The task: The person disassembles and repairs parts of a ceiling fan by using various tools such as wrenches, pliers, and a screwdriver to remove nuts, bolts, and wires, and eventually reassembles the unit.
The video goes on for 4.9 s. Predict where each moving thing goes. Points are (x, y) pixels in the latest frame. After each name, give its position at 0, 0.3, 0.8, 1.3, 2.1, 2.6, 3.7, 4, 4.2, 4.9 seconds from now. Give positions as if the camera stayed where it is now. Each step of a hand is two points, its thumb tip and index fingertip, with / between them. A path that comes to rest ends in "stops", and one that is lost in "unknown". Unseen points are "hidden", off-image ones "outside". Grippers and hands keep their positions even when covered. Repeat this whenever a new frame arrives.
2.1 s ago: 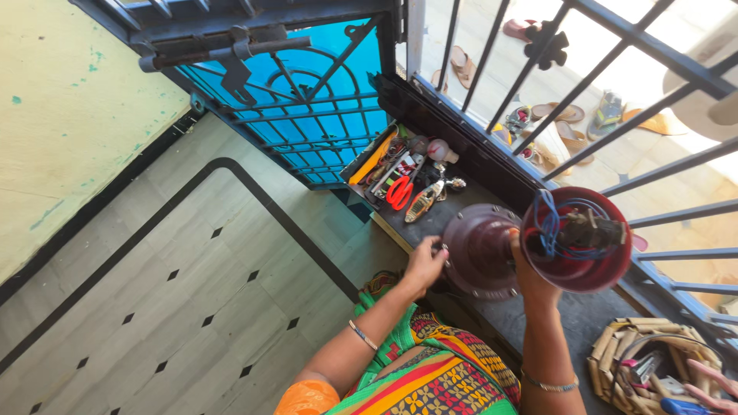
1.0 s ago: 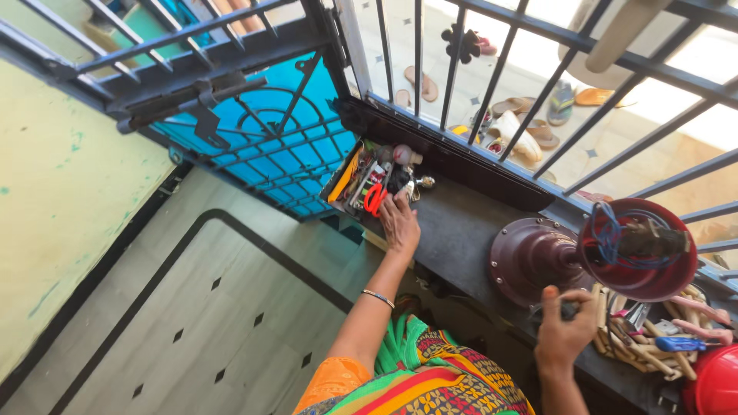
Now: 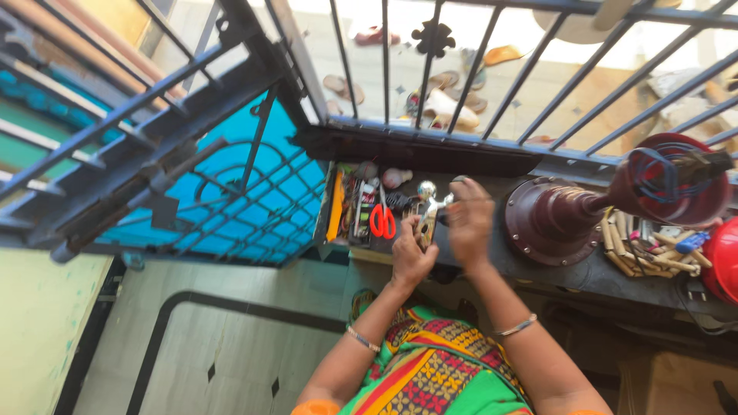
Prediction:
shiny metal two-ball roller: (429, 214) (437, 221) (445, 219) (466, 241) (460, 251) (461, 271) (465, 288) (456, 276) (450, 272) (435, 254)
dark grey cloth: (450, 213) (468, 221) (470, 227) (479, 226) (543, 219) (475, 249) (495, 245) (472, 244) (470, 240) (445, 240)
left hand: (433, 242)/(419, 219) (438, 241)/(423, 224) (448, 231)/(430, 223) (457, 250)/(444, 238) (453, 264)/(451, 253) (447, 275)/(450, 274) (447, 277)/(449, 282) (447, 271)/(448, 275) (442, 268)/(443, 270) (406, 232)/(439, 250)
right hand: (451, 203)/(455, 187) (452, 190)/(450, 196) (490, 190)/(478, 207) (467, 205)/(474, 218) (579, 210)/(556, 205) (476, 217)/(473, 223) (479, 263)/(475, 204) (456, 254)/(436, 187) (447, 250)/(456, 169) (448, 260)/(446, 252)

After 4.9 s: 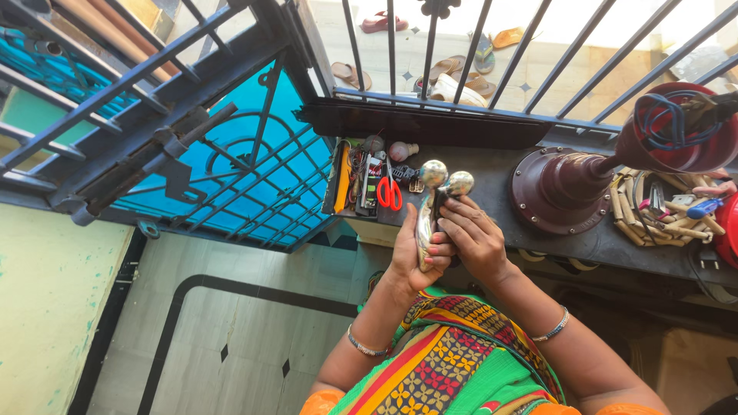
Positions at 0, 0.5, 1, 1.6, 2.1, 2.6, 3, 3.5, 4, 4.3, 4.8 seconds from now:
shiny metal two-ball roller: (429, 209) (452, 219) (458, 222) (460, 232) (465, 213) (462, 195) (460, 207) (459, 218) (456, 240) (437, 209) (459, 246)
dark grey cloth: (444, 207) (482, 219) (485, 223) (481, 184) (502, 218) (463, 226) (470, 229) (462, 243) (450, 216) (447, 225) (457, 214)
left hand: (407, 204)/(439, 220) (440, 208)/(456, 236) (441, 214)/(462, 242) (452, 217)/(459, 235) (472, 236)/(454, 232) (460, 228)/(453, 201) (442, 217)/(431, 228) (452, 210)/(452, 217) (435, 205)/(436, 208) (430, 203)/(419, 196) (449, 205)/(436, 196)
right hand: (447, 228)/(444, 218) (504, 187)/(489, 181) (509, 186)/(492, 198) (477, 194)/(482, 193) (517, 186)/(500, 199) (487, 192)/(471, 184) (456, 218)/(482, 169) (480, 190)/(484, 185) (461, 227)/(455, 201) (441, 244)/(444, 207) (438, 228)/(443, 202)

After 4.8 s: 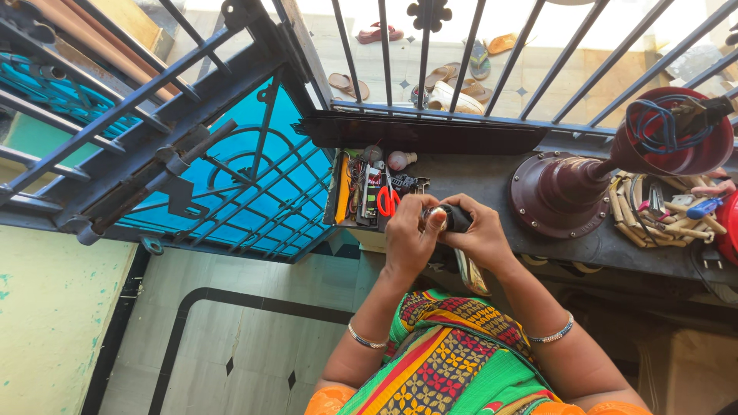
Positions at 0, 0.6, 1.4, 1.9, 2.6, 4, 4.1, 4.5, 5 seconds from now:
shiny metal two-ball roller: (458, 251) (454, 232) (428, 211) (465, 223) (476, 230) (467, 210) (515, 202) (510, 236) (611, 251)
dark grey cloth: (454, 219) (468, 209) (455, 221) (500, 222) (527, 214) (519, 199) (502, 222) (547, 242) (659, 249)
left hand: (445, 211)/(432, 203) (431, 198)/(422, 203) (399, 181)/(416, 199) (445, 189)/(461, 205) (456, 205)/(462, 206) (443, 203)/(453, 200) (447, 202)/(462, 200) (483, 210)/(508, 222) (580, 221)/(598, 242)
right hand: (436, 234)/(440, 208) (447, 215)/(476, 208) (463, 234)/(445, 219) (500, 237)/(495, 224) (498, 216)/(508, 209) (522, 214)/(524, 203) (491, 243)/(494, 223) (550, 252)/(534, 240) (650, 274)/(665, 239)

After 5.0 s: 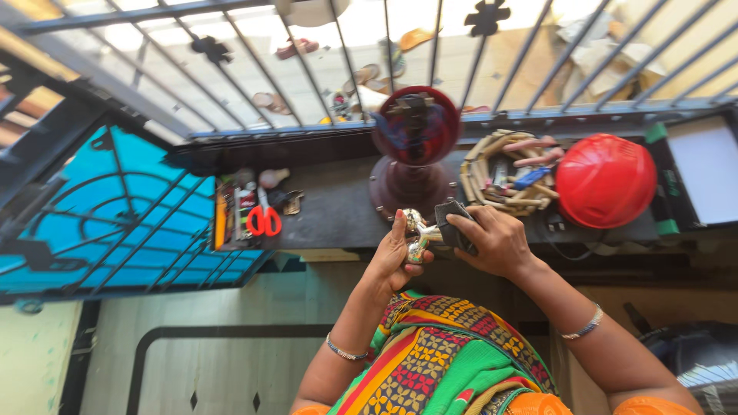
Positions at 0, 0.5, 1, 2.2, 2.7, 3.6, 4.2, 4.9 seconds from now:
shiny metal two-ball roller: (427, 233) (492, 205) (503, 188) (486, 176) stops
dark grey cloth: (454, 225) (522, 233) (505, 224) (408, 224) (326, 243) (322, 190) (292, 163) (376, 210)
pinkish light bulb: (272, 179) (272, 179) (272, 179) (272, 179) (272, 179) hidden hidden (353, 191)
left hand: (398, 210)/(423, 225) (460, 178)/(472, 184) (438, 194)/(445, 193) (377, 224)/(384, 223) (300, 235)/(300, 233) (286, 155)/(282, 148) (303, 176)/(304, 173) (358, 198)/(347, 176)
right hand: (456, 249)/(451, 216) (527, 213)/(519, 216) (493, 218)/(518, 192) (401, 232)/(406, 215) (317, 247)/(316, 223) (315, 175)/(322, 172) (290, 162)/(292, 150) (377, 178)/(357, 188)

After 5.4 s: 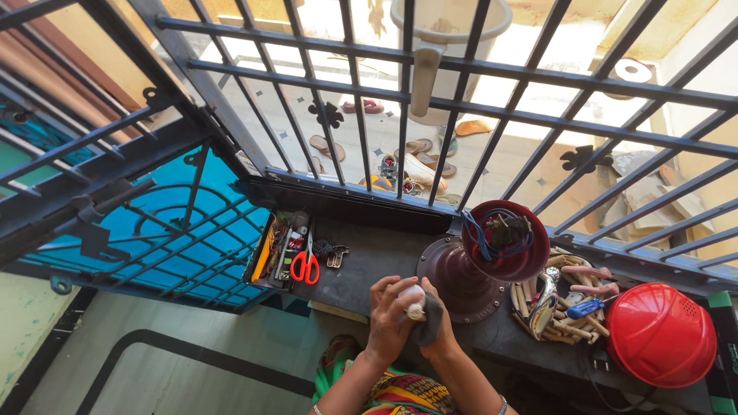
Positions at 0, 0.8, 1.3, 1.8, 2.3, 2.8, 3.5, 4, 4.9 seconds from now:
dark grey cloth: (429, 318) (412, 310) (424, 329) (466, 341) (448, 336) (435, 331) (402, 329) (413, 323) (401, 357)
pinkish light bulb: (413, 302) (367, 320) (366, 328) (405, 258) (398, 267) stops
frosted grey light bulb: (300, 219) (300, 219) (300, 219) (300, 219) (300, 219) (298, 222) (295, 227) (360, 283) (388, 328)
left hand: (424, 312)/(420, 295) (387, 323)/(374, 298) (385, 328)/(365, 310) (415, 258)/(404, 240) (347, 247)/(339, 239) (294, 228)/(293, 219) (299, 233)/(280, 221) (349, 283)/(350, 265) (399, 341)/(397, 290)
right hand: (429, 284)/(411, 285) (413, 320)/(418, 301) (422, 315)/(429, 309) (469, 325)/(477, 318) (442, 325)/(450, 316) (431, 318)/(438, 309) (394, 319)/(397, 309) (409, 326)/(416, 300) (397, 339)/(400, 312)

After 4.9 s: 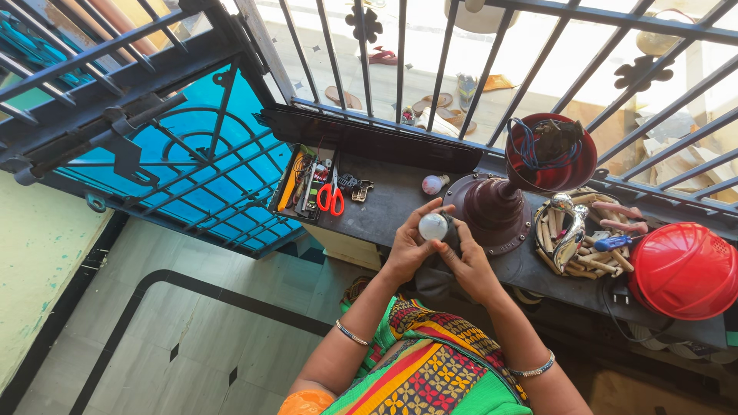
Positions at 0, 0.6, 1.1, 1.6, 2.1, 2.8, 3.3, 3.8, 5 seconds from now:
dark grey cloth: (441, 263) (447, 240) (460, 252) (461, 241) (460, 242) (445, 236) (444, 236) (444, 237) (418, 212)
frosted grey light bulb: (434, 227) (445, 244) (441, 233) (405, 172) (423, 176) stops
orange-handled scissors: (331, 195) (331, 195) (331, 195) (331, 195) (331, 195) (331, 195) (331, 195) (348, 201) (419, 227)
left hand: (441, 244)/(439, 201) (449, 247)/(462, 248) (440, 246)/(444, 227) (407, 173)/(391, 169) (423, 176)/(407, 173) (408, 216)/(405, 205) (384, 206)/(371, 185) (382, 207)/(368, 191) (394, 224)/(417, 225)
right hand: (437, 245)/(441, 223) (443, 248)/(448, 228) (471, 227)/(472, 229) (453, 235)/(461, 223) (453, 236)/(460, 228) (433, 233)/(440, 227) (434, 235)/(442, 228) (435, 236)/(443, 229) (418, 213)/(421, 208)

